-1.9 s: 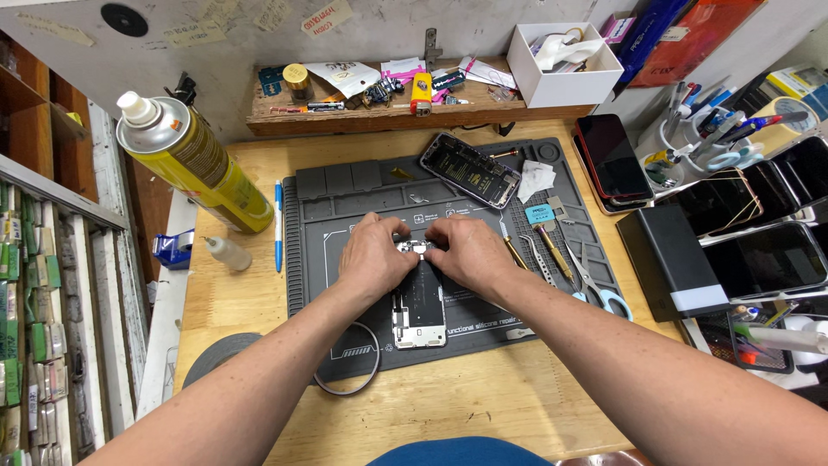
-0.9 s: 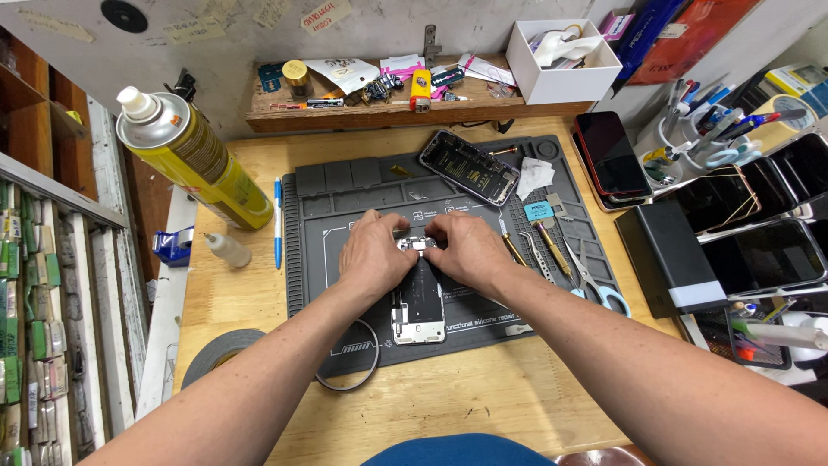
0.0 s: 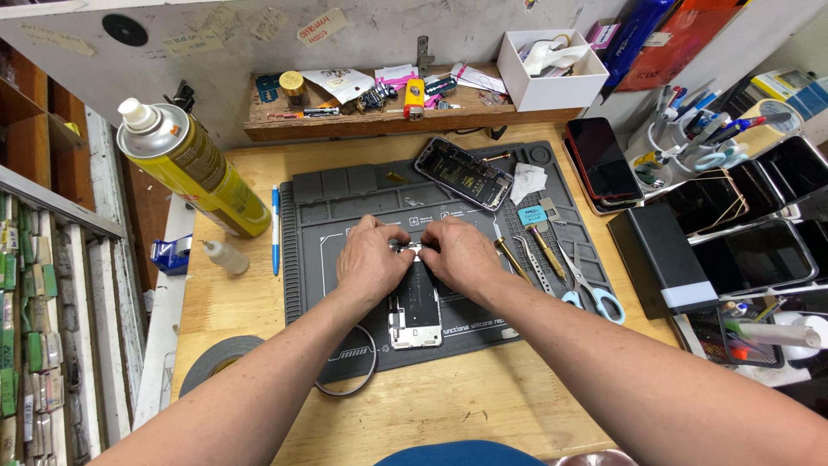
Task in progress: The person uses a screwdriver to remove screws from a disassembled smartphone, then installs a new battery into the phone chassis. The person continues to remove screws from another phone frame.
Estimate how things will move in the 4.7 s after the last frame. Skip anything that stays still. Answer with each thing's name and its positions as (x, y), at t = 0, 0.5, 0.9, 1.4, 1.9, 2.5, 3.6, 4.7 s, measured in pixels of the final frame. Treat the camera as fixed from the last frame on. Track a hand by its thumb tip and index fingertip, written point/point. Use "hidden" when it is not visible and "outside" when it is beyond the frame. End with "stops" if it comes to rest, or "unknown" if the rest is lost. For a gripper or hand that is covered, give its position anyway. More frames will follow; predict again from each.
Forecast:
copper precision screwdriver: hidden hidden hidden hidden hidden (498, 276) (498, 276) (491, 258)
left hand: (413, 254)/(406, 243) (413, 255)/(407, 245) (412, 254)/(407, 244) (408, 256)/(405, 243) (404, 256)/(403, 244) (407, 256)/(405, 243) (399, 239)/(384, 219) (482, 255)/(479, 243)
right hand: (423, 251)/(426, 241) (429, 252)/(427, 236) (423, 252)/(427, 240) (424, 249)/(427, 241) (431, 280)/(427, 269) (438, 295)/(437, 287) (525, 240)/(533, 232) (492, 268)/(492, 256)

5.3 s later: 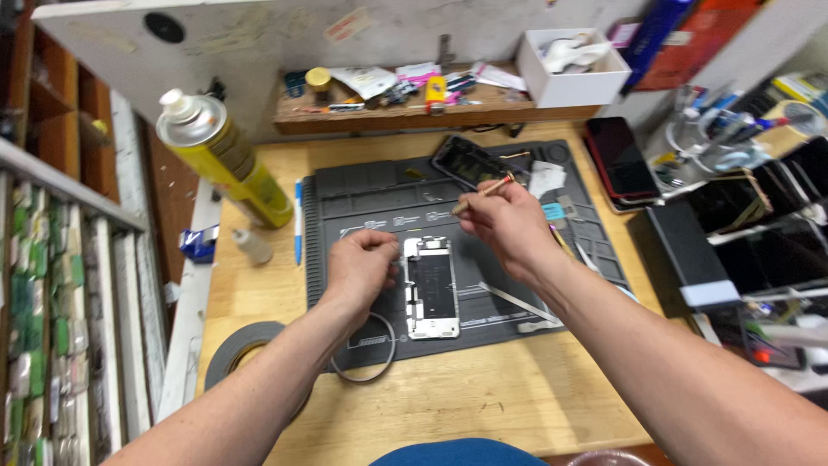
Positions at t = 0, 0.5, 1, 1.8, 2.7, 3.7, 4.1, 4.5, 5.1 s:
copper precision screwdriver: (481, 195) (380, 178) (382, 179) (416, 191) (425, 196) (422, 194) (422, 194) (424, 196) (474, 187)
left hand: (397, 248)/(400, 244) (359, 241)/(352, 233) (358, 241)/(352, 233) (383, 228)/(375, 229) (394, 232)/(383, 236) (393, 231)/(385, 236) (391, 232)/(385, 237) (392, 233)/(385, 237) (440, 292)/(422, 245)
right hand: (474, 195)/(480, 190) (364, 179)/(373, 174) (363, 180)/(374, 175) (402, 189)/(452, 162) (413, 196)/(461, 163) (411, 197)/(454, 158) (410, 196)/(454, 158) (412, 197)/(455, 159) (462, 194)/(492, 148)

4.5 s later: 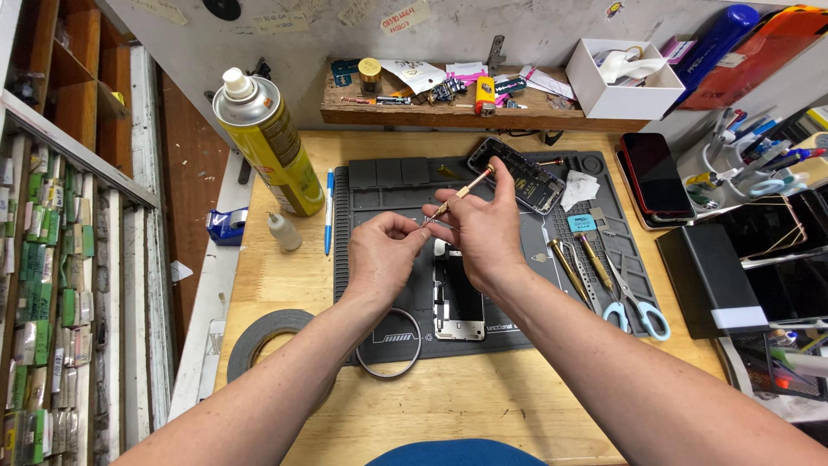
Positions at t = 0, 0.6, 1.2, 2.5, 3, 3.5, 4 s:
copper precision screwdriver: (458, 195) (509, 191) (478, 204) (476, 215) (476, 215) (462, 223) (456, 232)
left hand: (426, 231)/(418, 235) (471, 294)/(454, 245) (482, 297)/(459, 249) (476, 298)/(459, 249) (476, 297)/(457, 249) (475, 298)/(451, 257) (475, 298)/(452, 259)
right hand: (451, 197)/(494, 161) (500, 197)/(534, 153) (474, 207)/(494, 165) (474, 221)/(487, 179) (472, 220)/(486, 179) (456, 229)/(462, 193) (451, 228)/(449, 202)

